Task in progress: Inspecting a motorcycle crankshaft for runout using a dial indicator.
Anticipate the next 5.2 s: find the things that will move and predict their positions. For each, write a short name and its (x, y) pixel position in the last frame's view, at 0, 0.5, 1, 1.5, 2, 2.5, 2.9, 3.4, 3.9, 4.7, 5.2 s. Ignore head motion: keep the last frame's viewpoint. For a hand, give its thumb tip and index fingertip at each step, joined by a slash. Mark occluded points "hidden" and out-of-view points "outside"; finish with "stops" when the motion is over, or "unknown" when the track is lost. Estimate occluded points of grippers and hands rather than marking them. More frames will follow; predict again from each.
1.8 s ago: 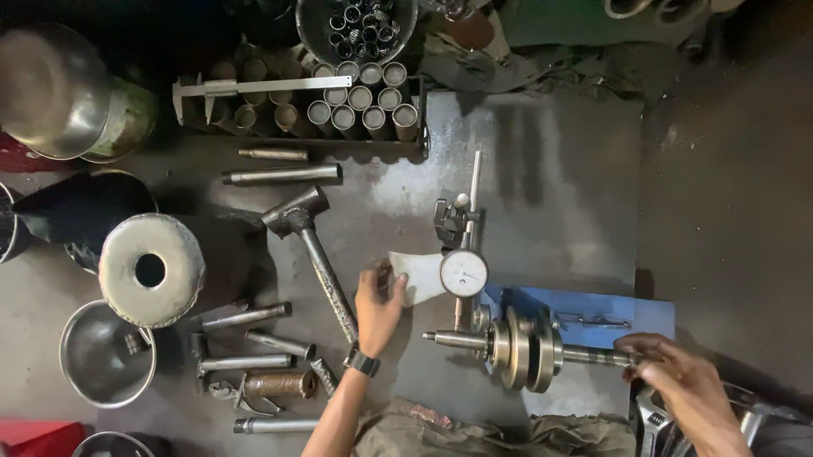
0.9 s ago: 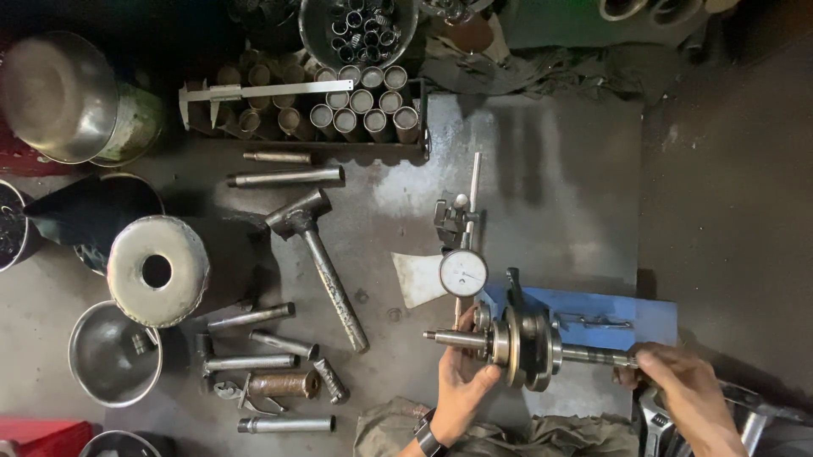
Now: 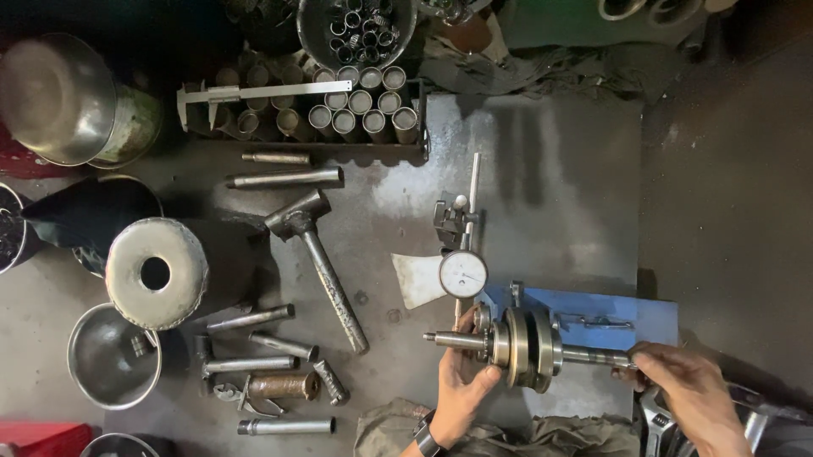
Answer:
left hand: (496, 369)/(474, 314) (499, 369)/(474, 315) (498, 371)/(477, 314) (467, 252)/(430, 196) (468, 241)/(460, 189) (467, 243)/(457, 189) (459, 238)/(456, 187) (462, 233)/(458, 186) (466, 234)/(459, 187) (467, 241)/(459, 187) (463, 244)/(459, 190)
right hand: (641, 359)/(638, 356) (639, 375)/(640, 357) (648, 367)/(639, 374) (640, 382)/(645, 363) (656, 376)/(641, 375) (641, 385)/(639, 372) (653, 375)/(647, 370) (646, 382)/(644, 369) (661, 372)/(648, 365) (651, 381)/(642, 360) (650, 381)/(648, 365)

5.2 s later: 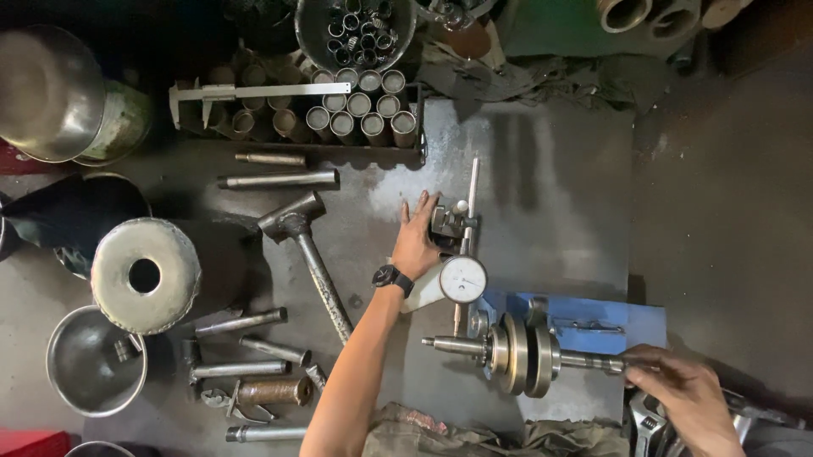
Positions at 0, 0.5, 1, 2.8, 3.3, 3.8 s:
steel motorcycle crankshaft: (525, 354) (520, 379) outside hidden outside outside
copper-colored metal cylinder: (276, 391) (276, 391) (276, 391) (276, 391) (303, 411) (382, 329)
dial indicator on magnetic stand: (461, 259) (477, 422) stops
left hand: (447, 252)/(440, 199) (468, 395)/(460, 382) outside unknown
right hand: (634, 373)/(631, 358) (611, 371)/(605, 322) outside outside outside outside

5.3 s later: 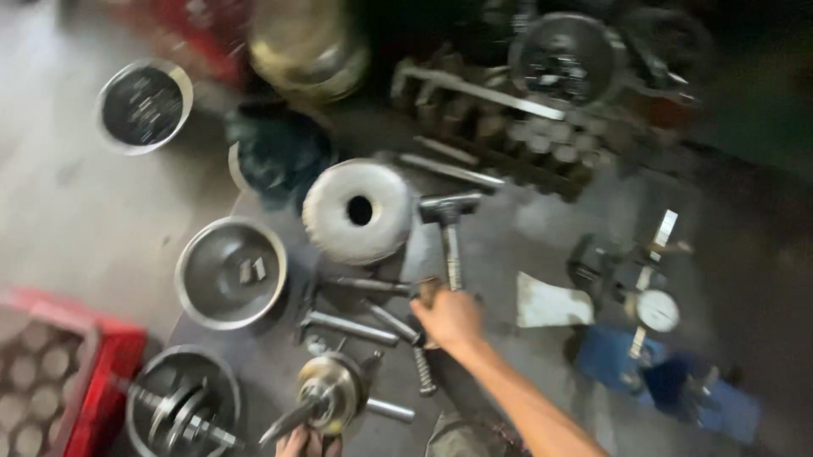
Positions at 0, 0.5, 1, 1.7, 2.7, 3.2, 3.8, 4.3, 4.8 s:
steel motorcycle crankshaft: (330, 394) (561, 346) (739, 312) (680, 323) (647, 332) (644, 336) (644, 336) (660, 322) (638, 331)
copper-colored metal cylinder: (429, 302) (448, 297) stops
right hand: (418, 295)/(441, 303) (643, 383)/(631, 341) (796, 339)/(807, 320) (727, 339)/(731, 322) (729, 356)/(717, 373) (720, 372)/(710, 367) (715, 369)/(703, 369) (738, 343)/(735, 313) (630, 271)/(622, 293)

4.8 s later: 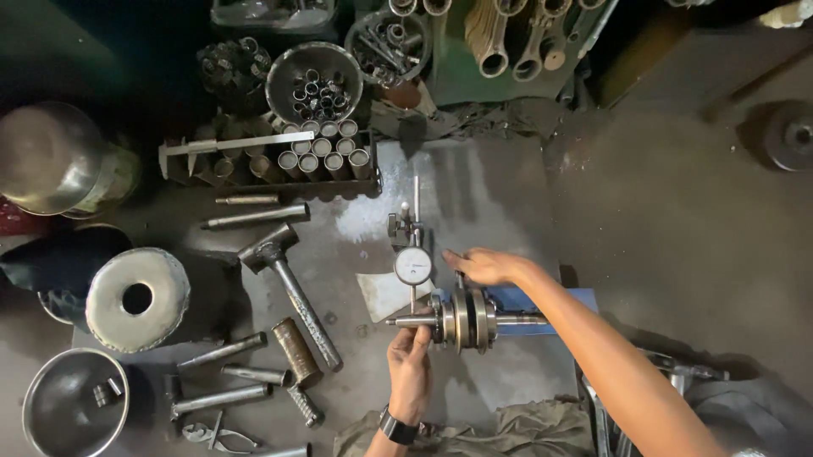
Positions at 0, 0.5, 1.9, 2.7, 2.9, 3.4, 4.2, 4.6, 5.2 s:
steel motorcycle crankshaft: (466, 319) (475, 313) (483, 291) (517, 311) (516, 310) (512, 312) (521, 315) stops
left hand: (424, 326)/(429, 314) (422, 328)/(423, 312) (400, 281)/(432, 243) (467, 322)/(468, 324) (465, 322)/(467, 321) (473, 326)/(457, 303) (502, 329)/(468, 295) stops
right hand: (445, 254)/(462, 271) (463, 268)/(472, 258) (540, 354)/(523, 314) (568, 320)/(564, 296) (568, 318)/(562, 296) (576, 318)/(569, 290) (587, 322)/(585, 310) (594, 316)/(596, 319) (592, 315)/(592, 321)

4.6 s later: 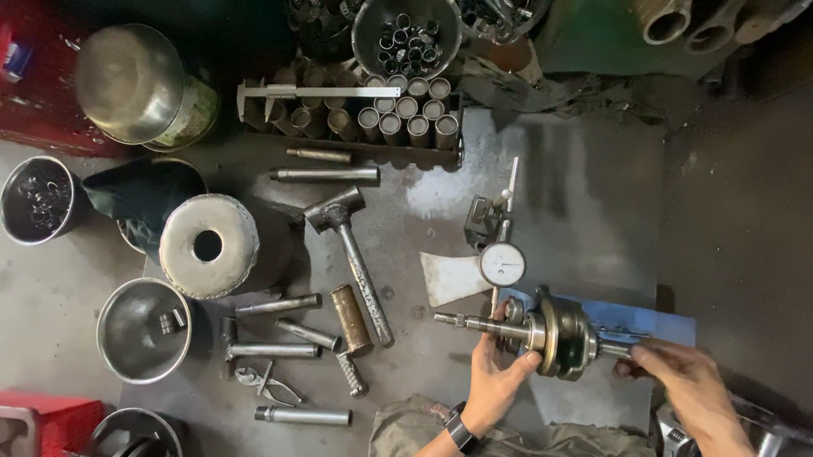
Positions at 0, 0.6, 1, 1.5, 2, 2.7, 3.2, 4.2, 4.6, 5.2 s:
steel motorcycle crankshaft: (560, 338) (560, 341) (563, 340) (560, 342) (554, 342) (549, 343) (548, 342) (544, 341) (547, 347) (549, 352)
left hand: (537, 357)/(506, 303) (536, 360)/(505, 308) (537, 359)/(505, 306) (536, 361)/(505, 308) (529, 360)/(498, 308) (525, 360)/(495, 307) (523, 360)/(493, 308) (517, 360)/(489, 310) (459, 261)/(437, 218) (467, 246)/(461, 194)
right hand: (639, 357)/(639, 358) (637, 355)/(634, 360) (644, 348)/(643, 352) (631, 365)/(628, 347) (617, 370)/(616, 349) (612, 370)/(613, 350) (617, 359)/(611, 357) (615, 354)/(609, 358) (639, 346)/(621, 330) (649, 336)/(623, 330)

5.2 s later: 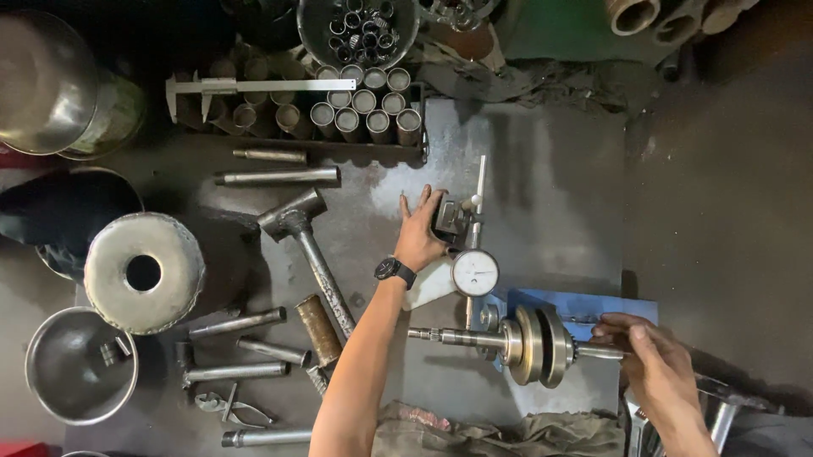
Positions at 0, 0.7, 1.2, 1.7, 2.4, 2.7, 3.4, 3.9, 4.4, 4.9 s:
steel motorcycle crankshaft: (539, 345) (553, 355) (552, 356) (549, 357) (546, 357) (544, 355) stops
dial indicator on magnetic stand: (470, 251) (465, 255) (467, 257) (464, 257) (461, 256) (459, 256) stops
right hand: (636, 324)/(611, 319) (658, 338)/(629, 339) (639, 354)/(634, 379) (626, 371)/(624, 361) (620, 373)/(615, 354) (634, 353)/(616, 362) (620, 354)/(616, 371) (620, 358)/(616, 375) (615, 371)/(613, 355) (613, 372)/(610, 358)

